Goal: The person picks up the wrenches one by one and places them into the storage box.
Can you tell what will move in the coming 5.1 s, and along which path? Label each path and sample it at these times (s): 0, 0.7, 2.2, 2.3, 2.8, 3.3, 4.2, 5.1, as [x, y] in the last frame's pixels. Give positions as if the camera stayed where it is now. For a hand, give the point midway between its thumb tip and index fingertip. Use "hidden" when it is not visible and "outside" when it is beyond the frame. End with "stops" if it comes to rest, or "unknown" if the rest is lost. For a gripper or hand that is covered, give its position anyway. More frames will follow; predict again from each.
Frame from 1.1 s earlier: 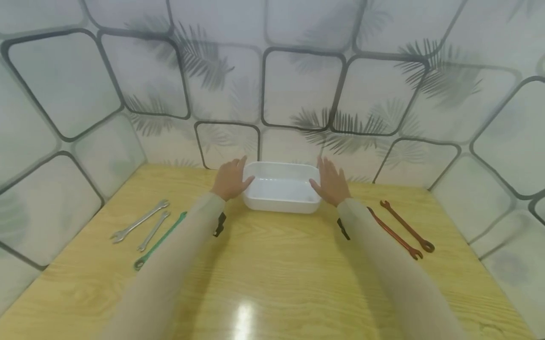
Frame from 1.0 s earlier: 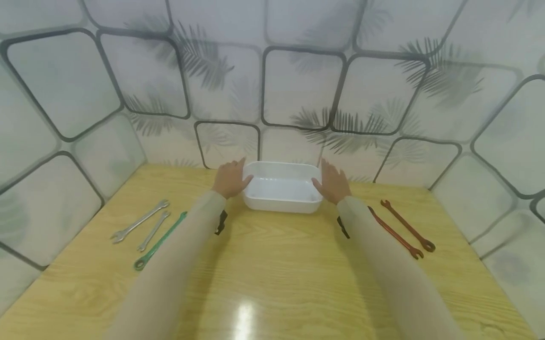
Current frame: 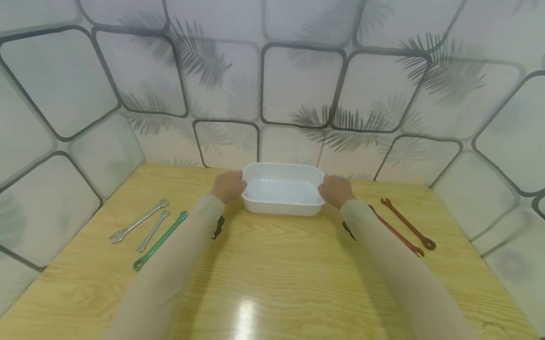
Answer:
white plastic storage box: [283, 189] [285, 201] [288, 234] stops
left hand: [242, 183] [241, 191] [237, 214] [237, 211] [245, 204] [242, 209] stops
right hand: [325, 189] [329, 199] [342, 227] [346, 225] [372, 224] [374, 228] [374, 229] unknown

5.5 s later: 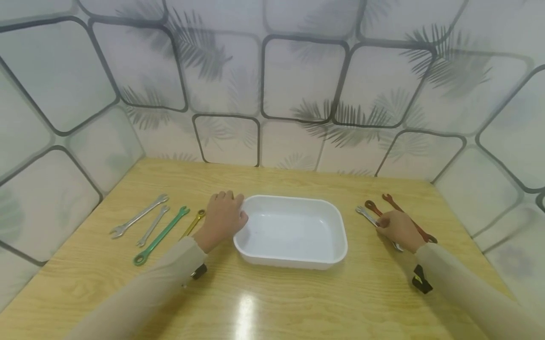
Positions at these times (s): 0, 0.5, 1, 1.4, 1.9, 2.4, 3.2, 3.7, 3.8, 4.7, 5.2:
silver open-end wrench: [379, 229] [379, 228] [378, 226] [376, 225] [377, 212] [358, 197] [310, 201] [288, 209] [286, 210] [284, 218] [282, 221]
right hand: [376, 227] [376, 225] [375, 226] [373, 225] [374, 213] [358, 201] [311, 203] [289, 211] [286, 213] [284, 219] [282, 222]

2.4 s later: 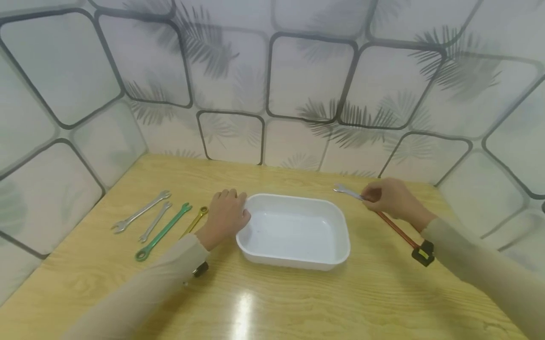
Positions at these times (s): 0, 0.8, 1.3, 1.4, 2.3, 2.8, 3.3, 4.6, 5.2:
silver open-end wrench: [363, 198] [314, 201] [291, 209] [289, 210] [287, 217] [285, 221] [285, 225] [286, 220] [286, 220]
right hand: [363, 202] [316, 203] [293, 211] [290, 213] [287, 218] [285, 222] [285, 226] [290, 216] [345, 180]

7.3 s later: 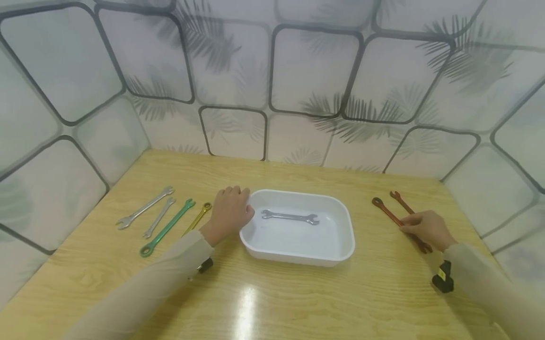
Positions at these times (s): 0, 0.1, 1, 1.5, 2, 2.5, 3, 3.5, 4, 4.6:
red ratchet wrench: [402, 225] [402, 225] [401, 220] [408, 210] [392, 192] [356, 191] [329, 201] [307, 205] [292, 211] [289, 216]
right hand: [399, 226] [399, 226] [400, 223] [404, 211] [390, 195] [357, 195] [330, 204] [309, 209] [293, 213] [290, 219]

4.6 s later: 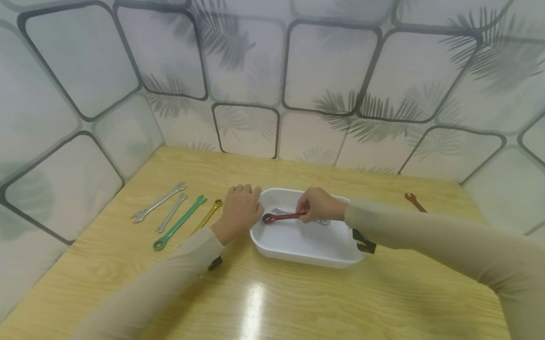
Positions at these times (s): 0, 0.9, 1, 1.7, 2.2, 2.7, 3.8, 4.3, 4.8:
right hand: [300, 218] [302, 223] [302, 223] [303, 224] [302, 224] [303, 217] [391, 180] [429, 191] [431, 208]

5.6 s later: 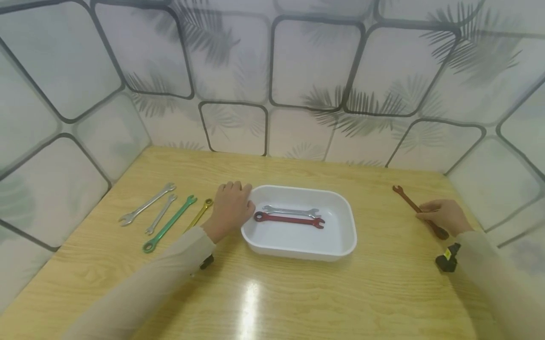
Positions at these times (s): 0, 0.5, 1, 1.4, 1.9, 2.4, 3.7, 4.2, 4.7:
red ratchet wrench: [420, 212] [419, 212] [419, 212] [422, 208] [426, 198] [409, 186] [321, 197] [300, 206] [288, 214]
right hand: [417, 211] [417, 212] [417, 212] [420, 210] [424, 200] [409, 188] [327, 201] [303, 210] [291, 216]

